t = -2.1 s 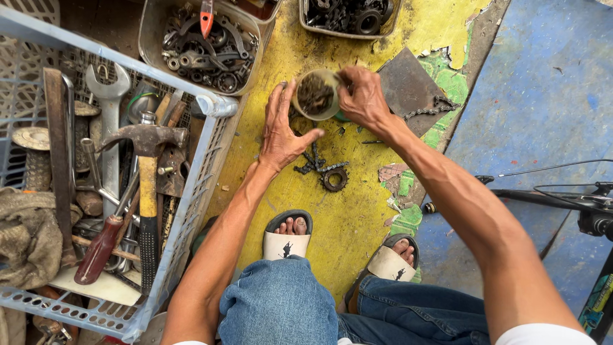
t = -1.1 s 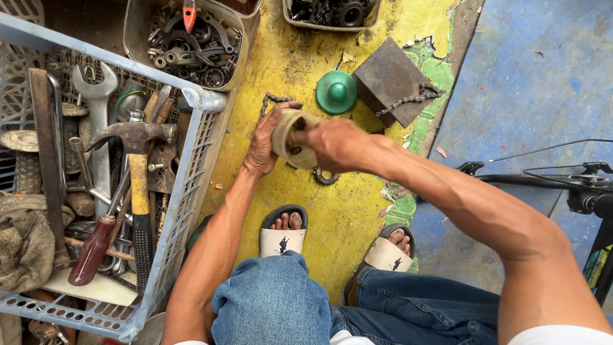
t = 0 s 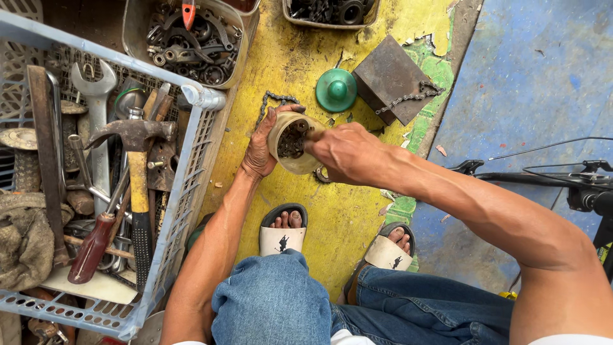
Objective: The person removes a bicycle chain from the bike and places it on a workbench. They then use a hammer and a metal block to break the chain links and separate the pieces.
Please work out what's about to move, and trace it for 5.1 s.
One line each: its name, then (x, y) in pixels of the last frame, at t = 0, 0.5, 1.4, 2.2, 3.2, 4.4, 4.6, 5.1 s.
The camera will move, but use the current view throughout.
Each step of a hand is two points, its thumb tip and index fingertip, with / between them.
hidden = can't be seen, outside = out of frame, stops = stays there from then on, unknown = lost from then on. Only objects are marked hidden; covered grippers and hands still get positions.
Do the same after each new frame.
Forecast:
small translucent plastic cup of parts: (295, 142) (294, 138) (306, 151) (303, 133) (311, 82) (296, 58) stops
small metal nut: hidden hidden hidden (332, 119) (395, 74) (394, 80) stops
left hand: (270, 101)/(303, 100) (265, 99)/(299, 100) (299, 112)/(323, 119) (281, 99)/(300, 97) (290, 52)/(301, 51) (290, 68)/(269, 37) (296, 69)/(264, 35) (310, 118)/(305, 95)
right hand: (325, 160)/(312, 146) (311, 170)/(315, 164) (316, 157)/(301, 147) (335, 124)/(330, 115) (392, 66)/(384, 59) (337, 66)/(331, 56) (439, 60)/(437, 55) (421, 81)/(424, 79)

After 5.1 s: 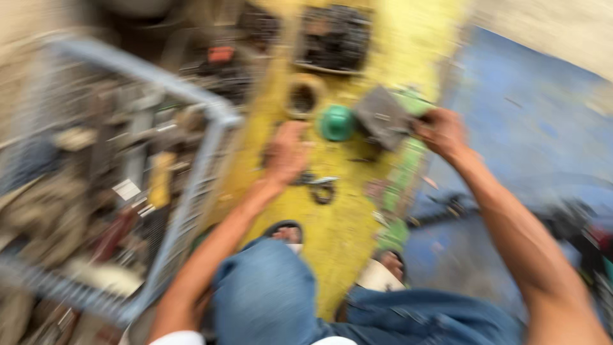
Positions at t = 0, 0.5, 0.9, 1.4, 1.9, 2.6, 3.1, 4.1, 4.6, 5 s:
claw hammer with yellow and black handle: (160, 182) (160, 182) (160, 182) (166, 172) (151, 169) (235, 105) (408, 80) (478, 130) stops
short piece of bicycle chain: (407, 125) (398, 127) (397, 131) (395, 135) (392, 136) (389, 137) (392, 135) (396, 131) (394, 130) (390, 127)
left hand: (310, 143)/(307, 123) (271, 138)/(265, 117) (152, 137)/(146, 124) (178, 179)/(158, 162) (156, 176)/(144, 161) (248, 115)/(230, 85) (426, 60)/(409, 44) (302, 94)/(300, 81) (366, 141)/(366, 123) (370, 125)/(376, 114)
right hand: (406, 118)/(410, 118) (418, 115)/(417, 113) (409, 114)/(405, 108) (400, 117)/(394, 112) (391, 112)/(387, 106) (389, 111)/(382, 105) (403, 112)/(394, 88) (464, 129)/(483, 126) (406, 123)/(411, 105) (386, 142)/(384, 125)

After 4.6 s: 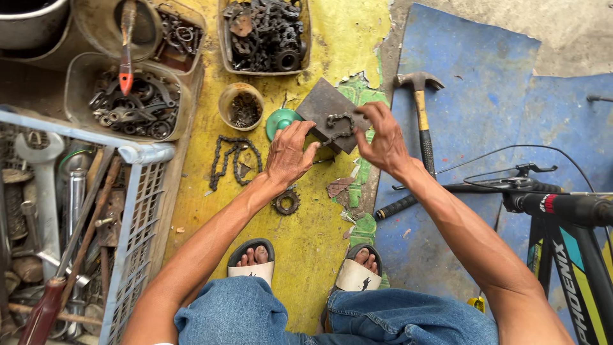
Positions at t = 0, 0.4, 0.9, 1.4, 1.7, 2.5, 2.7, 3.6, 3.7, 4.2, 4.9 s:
claw hammer with yellow and black handle: (422, 117) (422, 117) (422, 117) (422, 117) (422, 117) (422, 117) (422, 117) (420, 117) (420, 117) (419, 110) (384, 136)
short piece of bicycle chain: (343, 127) (340, 122) (342, 122) (339, 118) (331, 118) (331, 119) (337, 119) (351, 120) stops
left hand: (315, 146)/(311, 127) (317, 127)/(321, 114) (336, 127)/(324, 116) (321, 120)/(323, 112) stops
right hand: (351, 123)/(352, 104) (334, 145)/(329, 128) (340, 144)/(349, 141) (349, 127)/(355, 99) (333, 116)/(332, 103) (333, 117)/(332, 101) (330, 141)/(328, 133) (404, 126)/(414, 124) (403, 128)/(428, 113) (407, 109)/(407, 119) (393, 156)/(396, 139)

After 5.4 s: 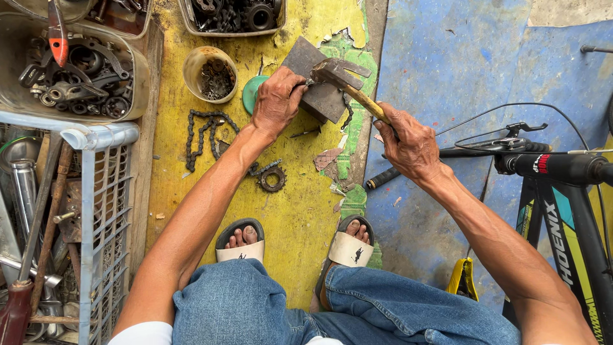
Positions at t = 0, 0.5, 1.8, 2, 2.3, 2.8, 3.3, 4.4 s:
claw hammer with yellow and black handle: (369, 103) (367, 104) (361, 108) (373, 98) (383, 102) (391, 97) (406, 73) (386, 85)
short piece of bicycle chain: (342, 94) (344, 95) (345, 103) (338, 84) stops
dark metal nail: (306, 132) (306, 132) (306, 132) (306, 132) (306, 132) (306, 132) (306, 132) (299, 146)
right hand: (378, 125)/(380, 103) (376, 126)/(378, 104) (374, 126)/(374, 109) (383, 118)/(385, 98) (388, 118)/(388, 104) (395, 111)/(398, 100) (402, 81)/(412, 59) (316, 145)/(304, 136)

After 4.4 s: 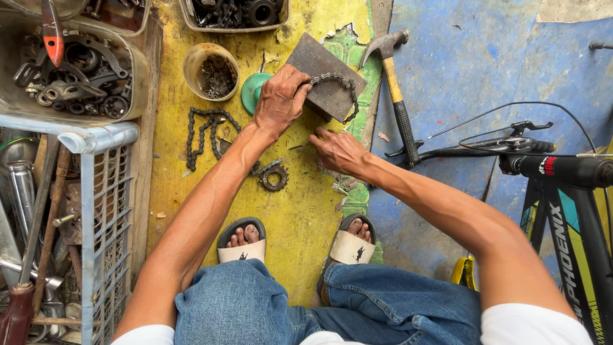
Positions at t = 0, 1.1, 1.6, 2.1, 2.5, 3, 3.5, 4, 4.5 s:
claw hammer with yellow and black handle: (395, 88) (395, 88) (395, 88) (395, 88) (395, 88) (395, 85) (397, 105) (380, 112) (377, 115)
short piece of bicycle chain: (342, 80) (321, 79) (320, 80) (319, 81) (331, 82) (346, 84) (349, 88) (355, 109) (353, 111)
dark metal nail: (302, 145) (318, 77) (316, 79) (316, 79) (319, 78) (322, 77) (325, 77) hidden hidden
left hand: (311, 84)/(311, 75) (311, 83)/(312, 74) (311, 84)/(312, 75) (316, 88)/(315, 68) (323, 78)/(321, 75) (323, 81)/(325, 74) (319, 84)/(320, 79) stops
right hand: (319, 144)/(307, 134) (330, 70)/(326, 56) (327, 72)/(324, 59) (320, 72)/(317, 58) (315, 77)/(307, 59) (379, 92)/(396, 84) (400, 124)/(403, 119) (389, 131)/(398, 131) (387, 132)/(393, 130)

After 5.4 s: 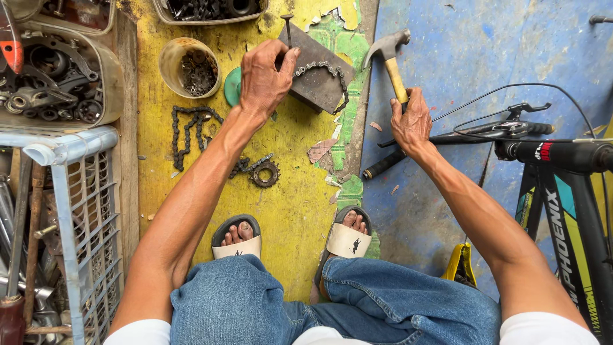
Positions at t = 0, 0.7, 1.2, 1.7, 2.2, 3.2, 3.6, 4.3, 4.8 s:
short piece of bicycle chain: (331, 70) (302, 72) (308, 77) (309, 98) (324, 91) (316, 89) (313, 91) (305, 117) (295, 122)
dark metal nail: (288, 32) (290, 60) (262, 59) (262, 59) hidden hidden hidden hidden hidden
left hand: (300, 42)/(293, 57) (288, 67)/(276, 55) (299, 77)/(302, 63) (297, 95)/(304, 78) (250, 82)/(260, 59) (253, 135)/(256, 128) (261, 155)/(258, 150) (278, 135)/(276, 127) (285, 135)/(281, 129)
right hand: (388, 85)/(405, 76) (303, 67)/(300, 52) (310, 72)/(307, 70) (307, 94)/(306, 89) (323, 90)/(316, 83) (315, 87)/(310, 79) (314, 90)/(309, 83) (307, 119)/(304, 111) (298, 126)/(295, 118)

